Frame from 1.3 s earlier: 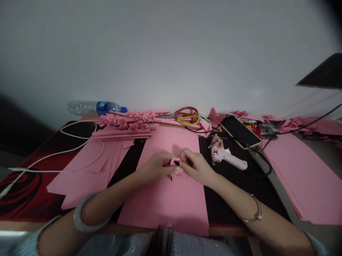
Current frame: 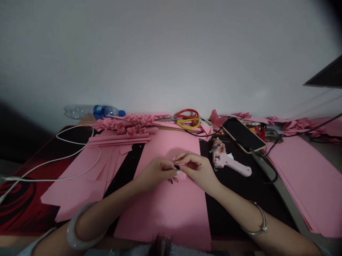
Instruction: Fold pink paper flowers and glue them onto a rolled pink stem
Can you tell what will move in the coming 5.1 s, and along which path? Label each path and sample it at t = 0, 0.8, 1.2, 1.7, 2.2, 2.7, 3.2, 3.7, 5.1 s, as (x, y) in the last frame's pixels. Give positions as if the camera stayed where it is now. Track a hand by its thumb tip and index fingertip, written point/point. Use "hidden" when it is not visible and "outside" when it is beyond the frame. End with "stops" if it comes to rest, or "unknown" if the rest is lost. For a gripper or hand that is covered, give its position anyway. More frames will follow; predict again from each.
small folded pink paper flower: (180, 172) (175, 164) (175, 166) (179, 170) (180, 171) (180, 172) (179, 178) (180, 169) (178, 169)
left hand: (180, 174)/(179, 179) (179, 166)/(173, 172) (179, 166)/(174, 172) (182, 170)/(181, 175) (176, 165)/(180, 166) (178, 164)/(179, 169) (181, 172)/(176, 176) (179, 165)/(175, 170) (179, 172)/(179, 176)
right hand: (178, 167)/(178, 167) (183, 166)/(171, 161) (184, 168)/(171, 162) (180, 164)/(189, 174) (181, 163)/(191, 172) (181, 163)/(192, 173) (178, 170)/(189, 178) (183, 160)/(188, 170) (178, 165)/(175, 163)

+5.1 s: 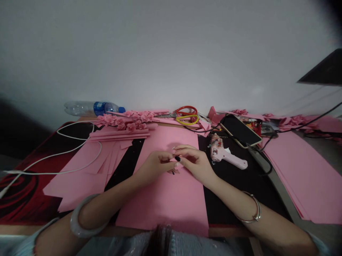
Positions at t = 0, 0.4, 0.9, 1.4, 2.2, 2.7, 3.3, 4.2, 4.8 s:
small folded pink paper flower: (177, 161) (177, 163) (178, 162) (177, 163) (174, 161) (178, 170) (175, 159) stops
left hand: (178, 164)/(178, 168) (179, 165)/(177, 171) (178, 163)/(177, 169) (179, 162)/(178, 167) (178, 161)/(176, 166) (180, 171)/(178, 176) (175, 158)/(175, 160) (173, 157)/(175, 162) (171, 157)/(170, 163)
right hand: (177, 157)/(174, 156) (176, 158)/(180, 164) (180, 152)/(177, 157) (179, 156)/(176, 160) (184, 158)/(174, 158) (179, 163)/(186, 172) (181, 156)/(182, 159) (180, 157)/(179, 158) (178, 158)/(178, 160)

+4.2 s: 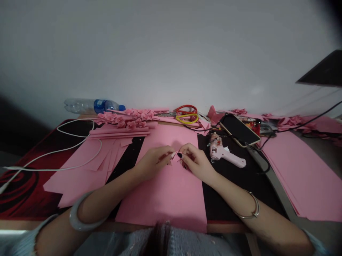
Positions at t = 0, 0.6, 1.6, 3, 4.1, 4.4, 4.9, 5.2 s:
left hand: (174, 155)/(175, 160) (172, 154)/(170, 160) (174, 153)/(173, 150) (173, 161)/(175, 151) (171, 166)/(174, 163) (172, 165)/(173, 163) (171, 166)/(173, 170) (170, 166)/(172, 170)
right hand: (180, 155)/(180, 156) (178, 155)/(178, 157) (181, 154)/(179, 153) (180, 157)/(178, 159) (181, 165)/(180, 168) (180, 165)/(183, 169) stops

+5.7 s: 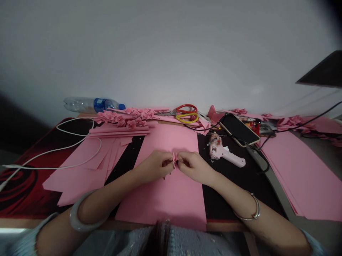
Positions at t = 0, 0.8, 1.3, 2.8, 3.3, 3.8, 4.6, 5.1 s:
left hand: (170, 166)/(171, 170) (171, 164)/(172, 168) (171, 165)/(172, 170) (177, 157)/(176, 166) (179, 153)/(177, 164) (181, 158)/(176, 163) (180, 164)/(175, 165) (182, 171)/(181, 170)
right hand: (180, 165)/(183, 168) (182, 162)/(183, 167) (180, 164)/(183, 168) (182, 157)/(183, 167) (180, 154)/(181, 166) (178, 156)/(179, 167) (176, 160)/(179, 169) (176, 159)/(183, 168)

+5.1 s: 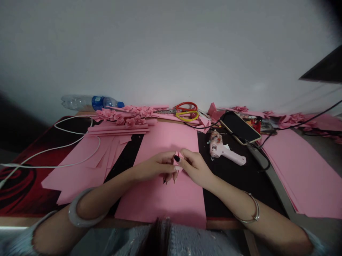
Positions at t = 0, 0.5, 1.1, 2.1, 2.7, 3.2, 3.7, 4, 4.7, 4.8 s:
left hand: (181, 169)/(180, 168) (184, 165)/(178, 174) (179, 155)/(174, 167) (176, 153)/(172, 167) (178, 155)/(174, 169) (177, 156)/(171, 167) (176, 152)/(173, 167) (176, 150)/(172, 171) (175, 151)/(173, 163) (178, 153)/(172, 165)
right hand: (176, 157)/(183, 166) (176, 159)/(178, 171) (178, 155)/(174, 148) (178, 157)/(183, 165) (179, 157)/(183, 165) (176, 157)/(182, 166) (177, 157)/(178, 169) (180, 157)/(185, 166) (180, 158)/(183, 167) (179, 159)/(182, 168)

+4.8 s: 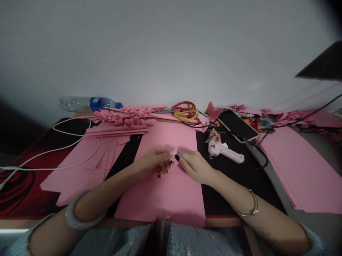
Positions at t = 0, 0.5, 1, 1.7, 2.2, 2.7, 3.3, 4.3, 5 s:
small folded pink paper flower: (174, 155) (173, 154) (175, 149) (176, 150) (176, 151) (177, 149) (179, 147) (178, 148) (177, 152)
left hand: (176, 152)/(171, 164) (174, 154)/(169, 163) (167, 153)/(168, 160) (168, 154)/(170, 160) (172, 156)/(171, 158) (176, 155)/(172, 149) (174, 153)/(173, 148) (173, 152)/(172, 149) (174, 155)/(173, 153)
right hand: (177, 158)/(180, 167) (176, 156)/(179, 165) (178, 150)/(181, 159) (179, 150)/(185, 157) (176, 153)/(181, 158) (179, 150)/(184, 155) (179, 149)/(185, 155) (179, 150)/(182, 156) (178, 151)/(182, 156)

